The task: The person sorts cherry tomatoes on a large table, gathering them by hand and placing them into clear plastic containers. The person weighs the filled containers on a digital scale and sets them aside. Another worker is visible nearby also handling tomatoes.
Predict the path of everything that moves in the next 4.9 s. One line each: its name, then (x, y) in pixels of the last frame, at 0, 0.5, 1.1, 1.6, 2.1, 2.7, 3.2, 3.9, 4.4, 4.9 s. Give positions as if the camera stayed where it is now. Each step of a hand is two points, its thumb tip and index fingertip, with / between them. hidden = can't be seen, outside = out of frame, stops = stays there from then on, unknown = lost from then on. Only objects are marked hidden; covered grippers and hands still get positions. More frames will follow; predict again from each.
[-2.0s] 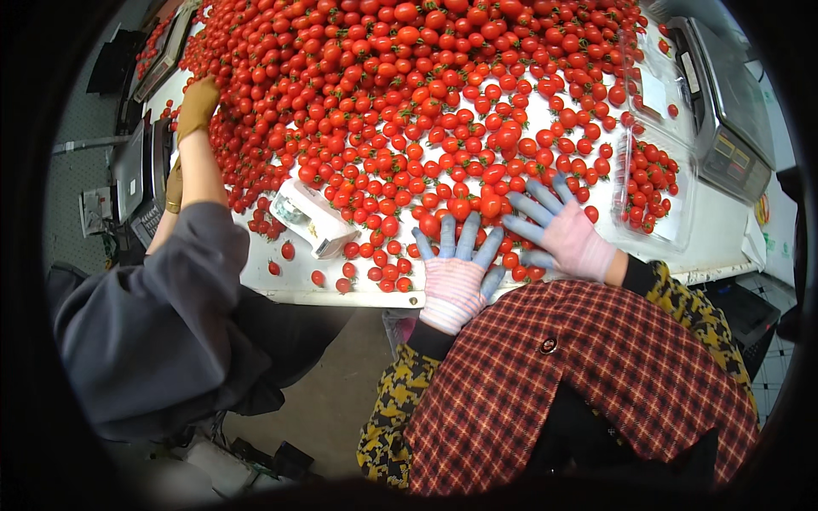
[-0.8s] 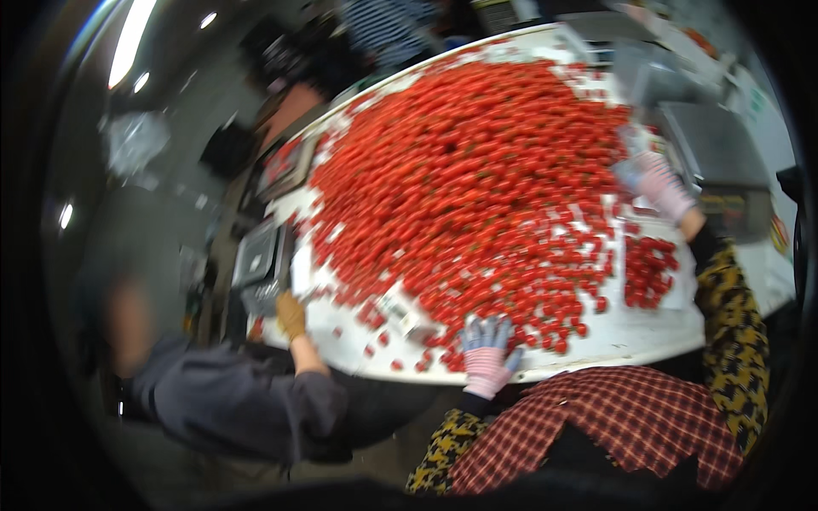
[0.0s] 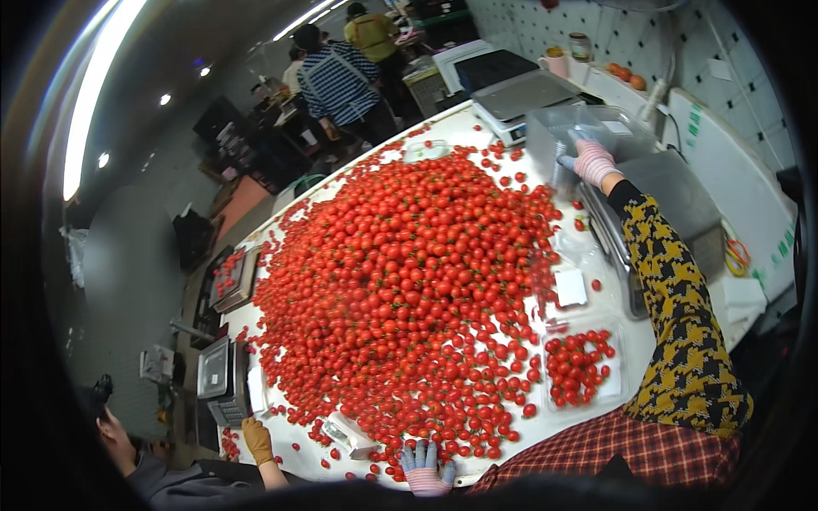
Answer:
stack of empty clear plastic containers: (582, 141) (572, 142) hidden hidden (532, 194) (532, 194) (532, 194) (532, 194) hidden hidden
left hand: (455, 462)/(432, 443) (460, 457)/(434, 434) (422, 476)/(417, 464) (425, 471)/(420, 459) (418, 481)/(438, 475) (425, 488)/(425, 486) (409, 420)/(396, 417) (413, 489)/(404, 482) (471, 438)/(457, 410) (457, 449)/(429, 429)
right hand: (563, 159)/(571, 130) (547, 159)/(547, 137) (508, 449)/(497, 423) (480, 450)/(471, 444) (453, 483)/(432, 471) (477, 428)/(469, 414) (488, 433)/(483, 422) (494, 429)/(486, 418) (510, 455)/(488, 432) (464, 376)/(463, 345)

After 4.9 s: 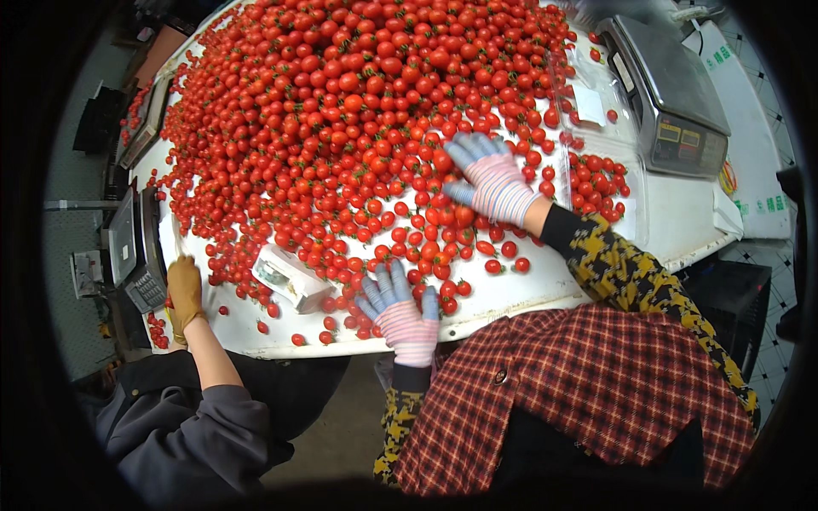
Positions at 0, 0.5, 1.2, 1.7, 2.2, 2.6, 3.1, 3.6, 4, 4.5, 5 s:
handful of cherry tomatoes: hidden hidden (439, 243) (558, 200) hidden hidden hidden hidden hidden hidden hidden
red cherry tomato: hidden hidden hidden (575, 258) (622, 263) (575, 281) hidden hidden hidden hidden hidden
left hand: (434, 291)/(396, 262) (382, 348)/(369, 327) (400, 238)/(430, 223) (531, 169)/(548, 174) (530, 226)/(508, 195) (421, 247)/(409, 209) (423, 282)/(406, 241) (432, 317)/(407, 281) (458, 287)/(439, 244) (439, 295)/(422, 254) (458, 255)/(432, 217)
right hand: (449, 187)/(449, 145) (505, 249)/(511, 204) (446, 219)/(436, 207) (582, 181)/(570, 169) (640, 216)/(629, 203) (566, 296)/(567, 281) (453, 213)/(448, 168) (559, 206)/(551, 189) (583, 174)/(582, 171) (473, 242)/(457, 204) (446, 231)/(423, 205)

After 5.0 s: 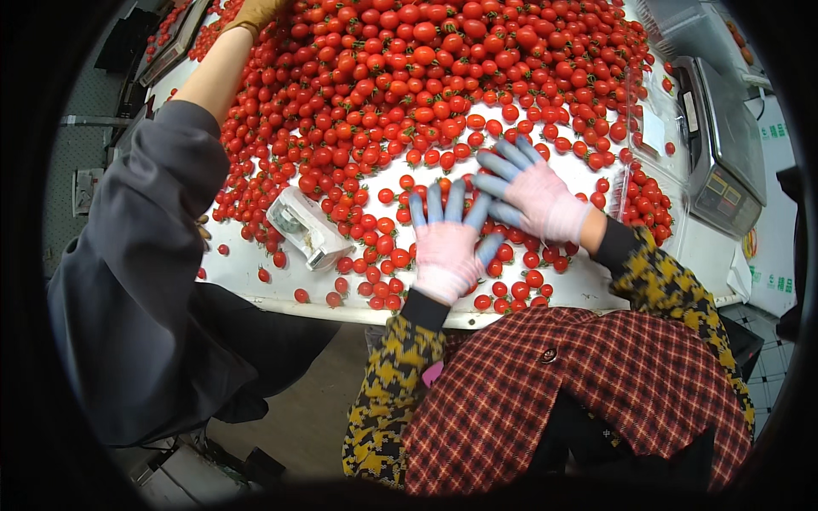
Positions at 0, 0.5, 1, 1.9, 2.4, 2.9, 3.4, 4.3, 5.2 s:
clear plastic clamshell container: (649, 198) (649, 198) (649, 198) (649, 198) (649, 198) (649, 198) (649, 198) (649, 198) (620, 208)
handful of cherry tomatoes: hidden hidden hidden (494, 231) (633, 227) hidden hidden hidden hidden
left hand: (498, 237)/(481, 190) (499, 294)/(476, 237) (443, 293)/(419, 258) (458, 202)/(486, 190) (634, 189)/(643, 195) (509, 266)/(528, 227) (441, 288)/(426, 263) (511, 165)/(531, 165) (579, 242)/(563, 211)
right hand: (493, 209)/(475, 175) (508, 278)/(489, 232) (528, 215)/(525, 173) (489, 198)/(481, 191) (643, 204)/(637, 193) (563, 302)/(561, 281) (480, 188)/(468, 178) (542, 169)/(538, 163) (651, 168)/(643, 167)

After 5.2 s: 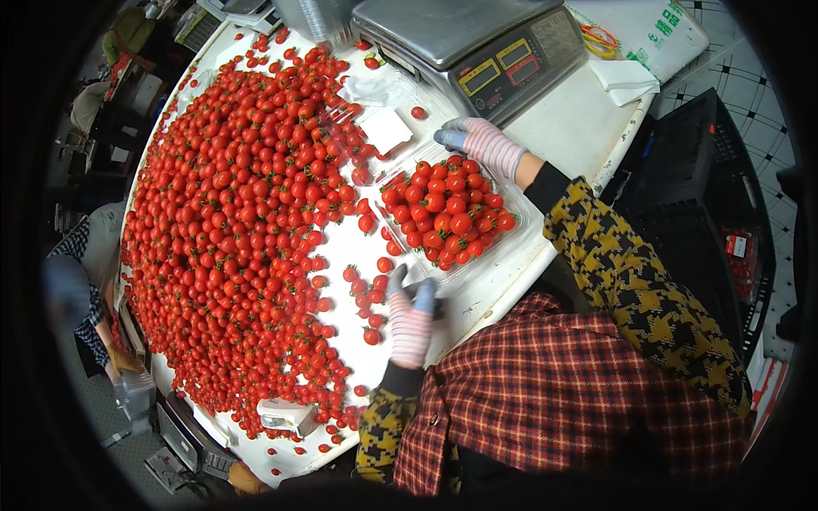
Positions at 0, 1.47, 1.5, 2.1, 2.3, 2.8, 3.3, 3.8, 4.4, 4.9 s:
clear plastic clamshell container: (444, 204) (439, 59) (431, 64) (484, 46) stops
handful of cherry tomatoes: hidden hidden hidden hidden (361, 305) (355, 317) (348, 329) (348, 344) (342, 330) (334, 145)
left hand: (427, 282)/(404, 264) (308, 103)/(302, 86) (298, 115)/(294, 98) (389, 234)/(392, 222) (375, 332)/(367, 317) (332, 314)/(343, 291) (317, 344)/(316, 317) (310, 361)/(311, 329) (302, 337)/(312, 308) (264, 140)/(301, 107)
right hand: (434, 137)/(439, 136) (545, 15)/(531, 20) (546, 16)/(528, 24) (408, 220)/(406, 191) (379, 225)/(378, 191) (347, 326)/(338, 309) (350, 246)/(342, 206) (366, 274)/(353, 261) (341, 297)/(331, 272) (450, 100)/(426, 52)

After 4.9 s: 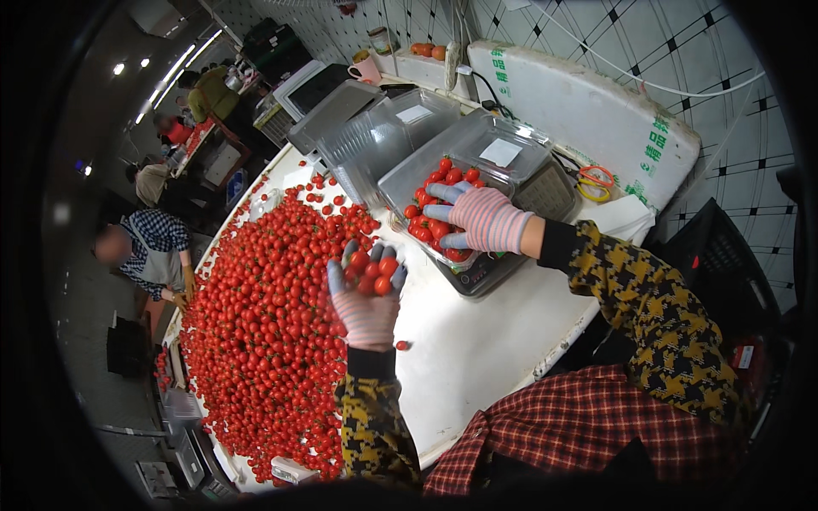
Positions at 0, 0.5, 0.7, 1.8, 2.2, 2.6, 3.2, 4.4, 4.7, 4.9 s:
handful of cherry tomatoes: (371, 272) (451, 223) hidden hidden hidden hidden hidden hidden hidden hidden
handful of cherry tomatoes: hidden hidden hidden hidden hidden hidden (357, 419) (359, 400) stops
left hand: (327, 263)/(350, 245) (459, 226)/(460, 209) (405, 257)/(404, 238) (385, 343)/(387, 333) (401, 299)/(394, 289) (387, 353)/(384, 349) (336, 423)/(334, 400) (336, 404)/(341, 380) (335, 407)/(338, 381) (332, 410)/(336, 383)
right hand: (445, 241)/(428, 208) (476, 182)/(469, 155) (504, 158)/(499, 135) (476, 191)/(471, 174) (503, 216)/(496, 200) (412, 348)/(405, 337) (377, 382)/(367, 371) (383, 404)/(369, 393) (377, 416)/(365, 402) (376, 411)/(367, 398)

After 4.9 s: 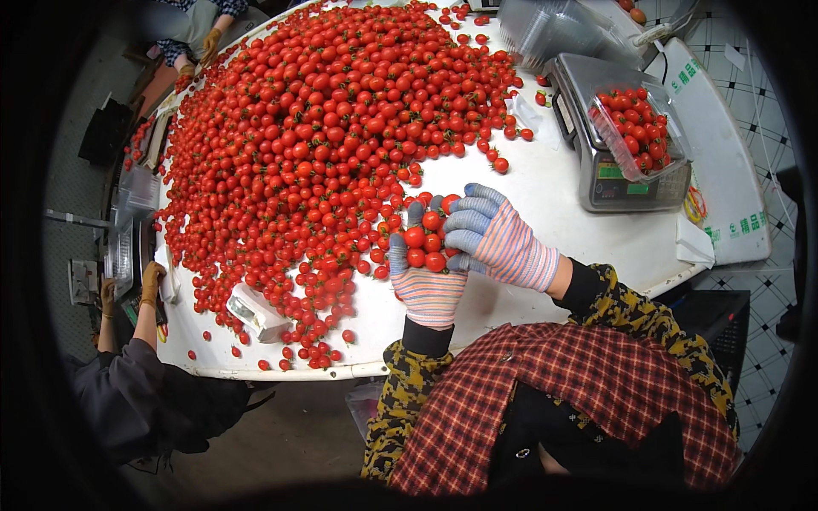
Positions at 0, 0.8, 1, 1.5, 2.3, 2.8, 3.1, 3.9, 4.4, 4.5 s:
handful of cherry tomatoes: (427, 241) (422, 238) (430, 242) (454, 167) hidden hidden hidden hidden hidden hidden
left hand: (390, 239)/(415, 206) (395, 240)/(411, 212) (398, 236)/(417, 210) (424, 142)/(443, 130) (576, 88)/(560, 58) (479, 112)/(458, 93) (513, 116)/(498, 93) (505, 140)/(500, 123) (514, 145)/(511, 126) (514, 147)/(510, 128)
right hand: (452, 264)/(454, 243) (428, 269)/(429, 255) (443, 246)/(447, 240) (551, 238)/(546, 222) (620, 225)/(618, 217) (665, 135)/(656, 134) (654, 136)/(647, 128) (569, 105)/(572, 95) (576, 108)/(573, 101) (580, 110)/(578, 103)

